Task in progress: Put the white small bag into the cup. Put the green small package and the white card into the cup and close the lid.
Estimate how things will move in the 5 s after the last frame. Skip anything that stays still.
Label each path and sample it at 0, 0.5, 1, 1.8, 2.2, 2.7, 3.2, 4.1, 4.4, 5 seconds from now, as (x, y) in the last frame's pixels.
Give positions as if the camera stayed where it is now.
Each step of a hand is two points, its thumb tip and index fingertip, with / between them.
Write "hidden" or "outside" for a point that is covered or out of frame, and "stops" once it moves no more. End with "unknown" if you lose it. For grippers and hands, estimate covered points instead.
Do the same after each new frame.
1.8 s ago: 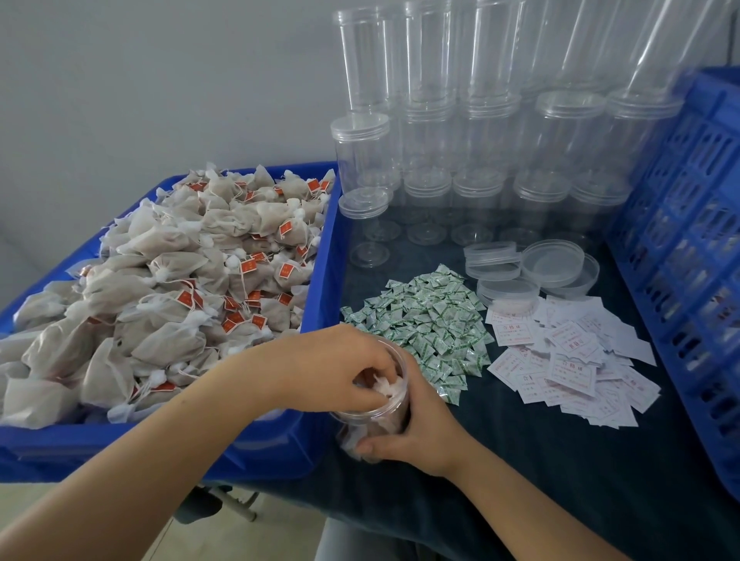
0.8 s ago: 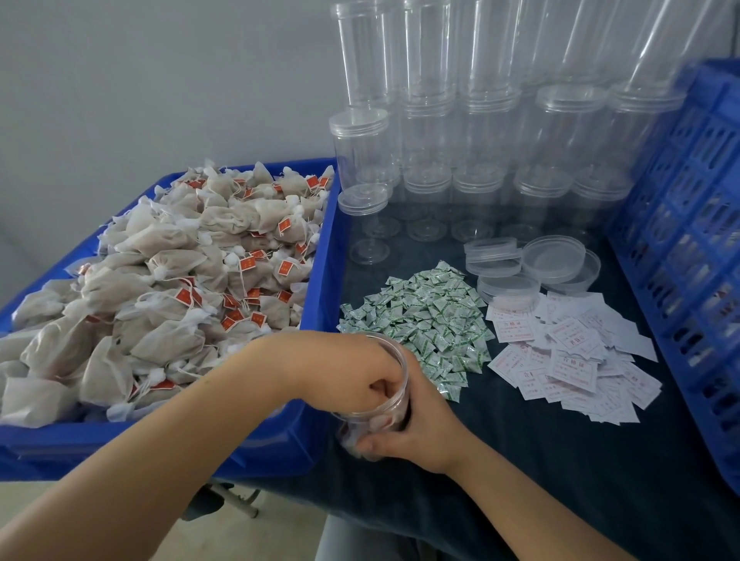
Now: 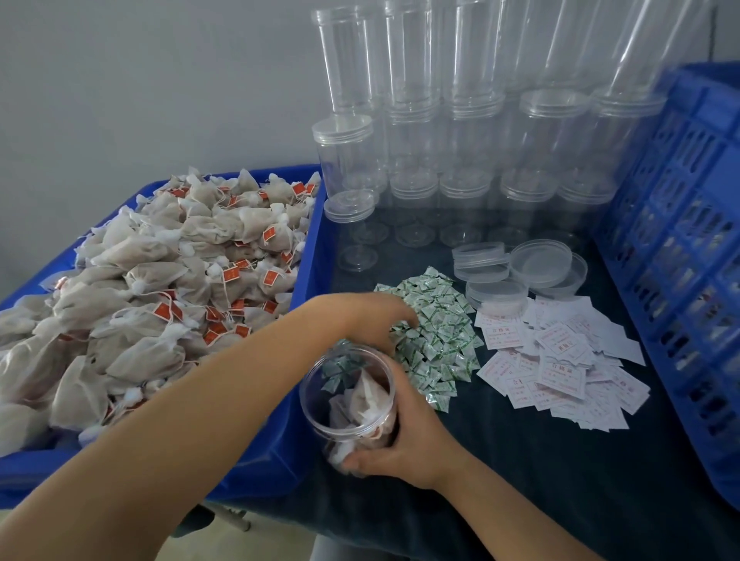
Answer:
clear plastic jar: (351, 411) (350, 413) (351, 412) (350, 411) (378, 422) (544, 425) (585, 420) stops
white tea bag: (368, 401) (367, 400) (367, 400) (368, 402) (389, 418) (561, 420) (604, 409) stops
small green packet: hidden hidden hidden (396, 289) (392, 392) (557, 411) (591, 416) stops
left hand: (395, 353)/(417, 325) (390, 366)/(400, 349) (382, 356)/(393, 341) (399, 294)/(403, 279) (386, 377)/(403, 378) (549, 371)/(558, 382) (556, 321)/(562, 297) (559, 363)/(559, 347) (555, 382)/(565, 368) (579, 369)/(556, 358)
right hand: (334, 458)/(351, 348) (336, 460)/(352, 348) (336, 459)/(350, 350) (339, 457)/(351, 352) (359, 441)/(371, 350) (515, 459)/(547, 350) (559, 467)/(586, 362) (557, 456)/(590, 370) stops

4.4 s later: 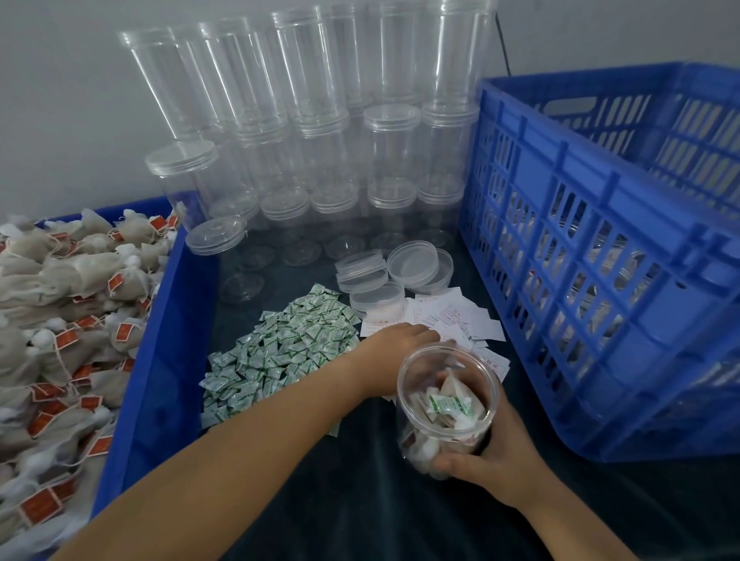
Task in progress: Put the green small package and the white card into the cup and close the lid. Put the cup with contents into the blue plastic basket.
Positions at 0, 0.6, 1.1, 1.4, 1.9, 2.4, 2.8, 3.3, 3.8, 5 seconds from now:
clear plastic jar: (445, 411) (444, 411) (445, 409) (445, 411) (453, 424) (452, 426) (450, 422) (452, 423) (434, 420) hidden
white printed card: hidden hidden (411, 310) (448, 319) (462, 401) (468, 394) (466, 407) (461, 391) (403, 429) hidden
left hand: (432, 376)/(438, 361) (447, 360)/(432, 353) (417, 309)/(424, 308) (425, 308)/(439, 309) (456, 388)/(461, 391) (464, 363)/(464, 365) (468, 372)/(487, 375) (482, 384)/(446, 354) (406, 355)/(407, 323) (401, 439)/(403, 405)
right hand: (428, 456)/(441, 365) (427, 454)/(440, 360) (425, 454)/(441, 357) (429, 462)/(443, 364) (426, 458)/(444, 352) (432, 455)/(445, 363) (431, 457)/(447, 372) (428, 459)/(446, 360) (424, 469)/(428, 319) unknown

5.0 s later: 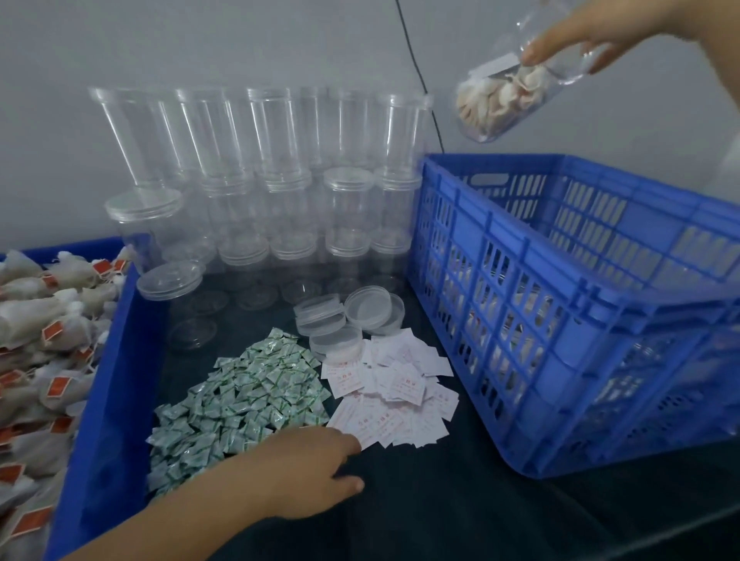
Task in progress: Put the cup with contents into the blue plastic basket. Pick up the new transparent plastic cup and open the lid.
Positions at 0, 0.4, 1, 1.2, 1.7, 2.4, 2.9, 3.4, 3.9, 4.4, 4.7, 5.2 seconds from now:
clear plastic jar: hidden (562, 198) (522, 227) (507, 228) hidden hidden hidden hidden hidden hidden hidden hidden
clear plastic jar: (160, 245) (160, 245) (160, 245) (160, 245) (160, 245) (160, 245) (160, 245) (159, 246) (176, 256) (279, 414) (295, 420) (293, 418)
clear plastic lid: (145, 204) (145, 204) (145, 204) (145, 204) (145, 204) (145, 204) (145, 204) (136, 205) (166, 205) (323, 404) (332, 413) (309, 387)
left hand: (368, 475)/(367, 443) (370, 488)/(369, 452) (371, 469)/(375, 442) (376, 468)/(383, 433) (402, 423)/(408, 389) (377, 413)/(374, 405) (284, 407)/(291, 405) (254, 388)/(262, 386) (234, 372)/(221, 347) (289, 465)/(271, 389) (281, 476)/(279, 390) (325, 458)/(277, 371)

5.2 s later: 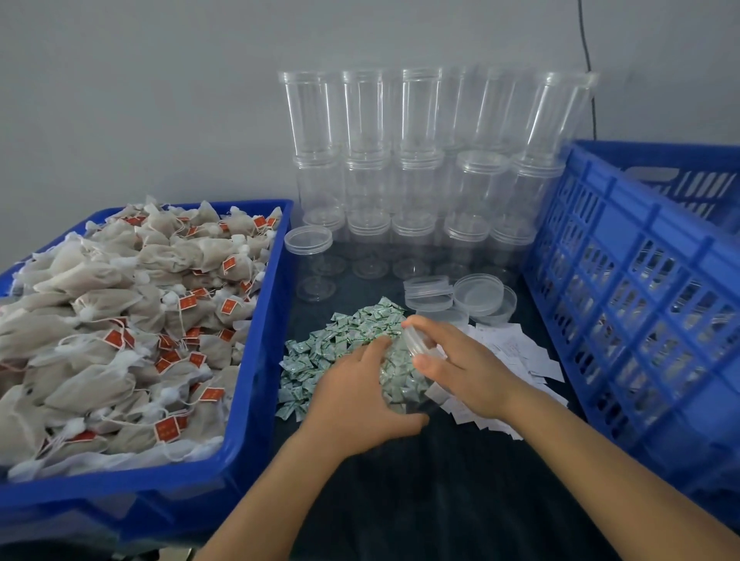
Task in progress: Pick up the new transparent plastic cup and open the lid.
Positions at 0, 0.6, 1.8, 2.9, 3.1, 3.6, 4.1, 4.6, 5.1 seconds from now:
clear plastic jar: (399, 376) (397, 425) (388, 355) (419, 445) (405, 397) (401, 382) (416, 425) (380, 370) (345, 333)
clear plastic lid: (423, 349) (427, 332) (430, 341) (443, 364) (422, 337) (429, 336) (476, 278) (426, 255) (364, 268)
right hand: (415, 355)/(396, 321) (418, 328)/(370, 316) (412, 320)/(403, 311) (425, 370)/(386, 347) (433, 335)/(394, 296) (411, 339)/(390, 312) (468, 274)/(441, 255) (405, 251)/(421, 223) (342, 272)/(378, 251)

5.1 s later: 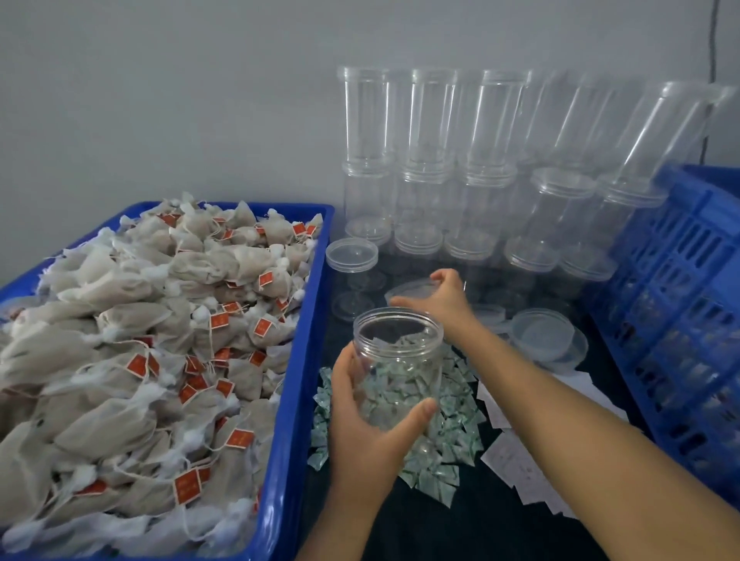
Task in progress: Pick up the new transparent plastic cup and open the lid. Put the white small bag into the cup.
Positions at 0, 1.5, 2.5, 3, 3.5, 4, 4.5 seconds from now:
clear plastic jar: (397, 379) (398, 375) (364, 492) (346, 514) (346, 514) (351, 518) (356, 527)
clear plastic lid: (413, 293) (400, 313) stops
white tea bag: hidden hidden hidden hidden (203, 358) (347, 442) (381, 482)
left hand: (443, 409)/(370, 334) (447, 411)/(369, 340) (145, 371)/(125, 323) (143, 409)/(137, 396) (232, 377)/(194, 372) (365, 458)/(350, 435) (366, 461)/(369, 474)
right hand: (389, 296)/(430, 274) (410, 283)/(415, 277) (350, 560)/(359, 405) outside/(347, 431) outside/(348, 437) outside/(353, 435) outside/(349, 441)

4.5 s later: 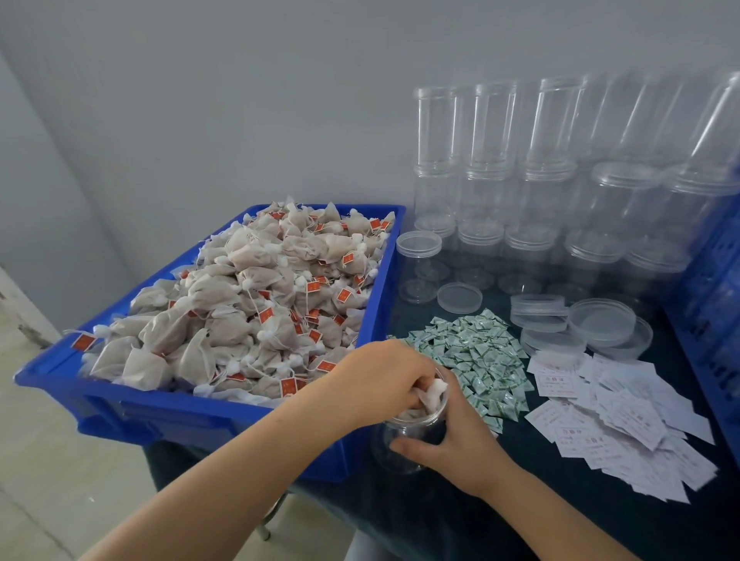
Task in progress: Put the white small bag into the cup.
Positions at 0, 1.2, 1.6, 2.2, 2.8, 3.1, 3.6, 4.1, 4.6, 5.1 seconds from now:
white tea bag: (429, 397) (422, 416) (421, 420) (422, 422) (421, 422) (422, 420) (425, 426) (426, 430) hidden hidden
white tea bag: hidden hidden hidden (286, 329) (327, 294) (383, 311) (413, 362) (418, 388) (423, 404) (420, 407)
left hand: (419, 381)/(421, 390) (405, 328)/(417, 332) (303, 339)/(311, 290) (286, 333)/(291, 313) (324, 288)/(326, 277) (378, 306)/(383, 296) (406, 353)/(414, 345) (418, 369)/(422, 370) (415, 367)/(422, 368) (408, 379)/(410, 386)

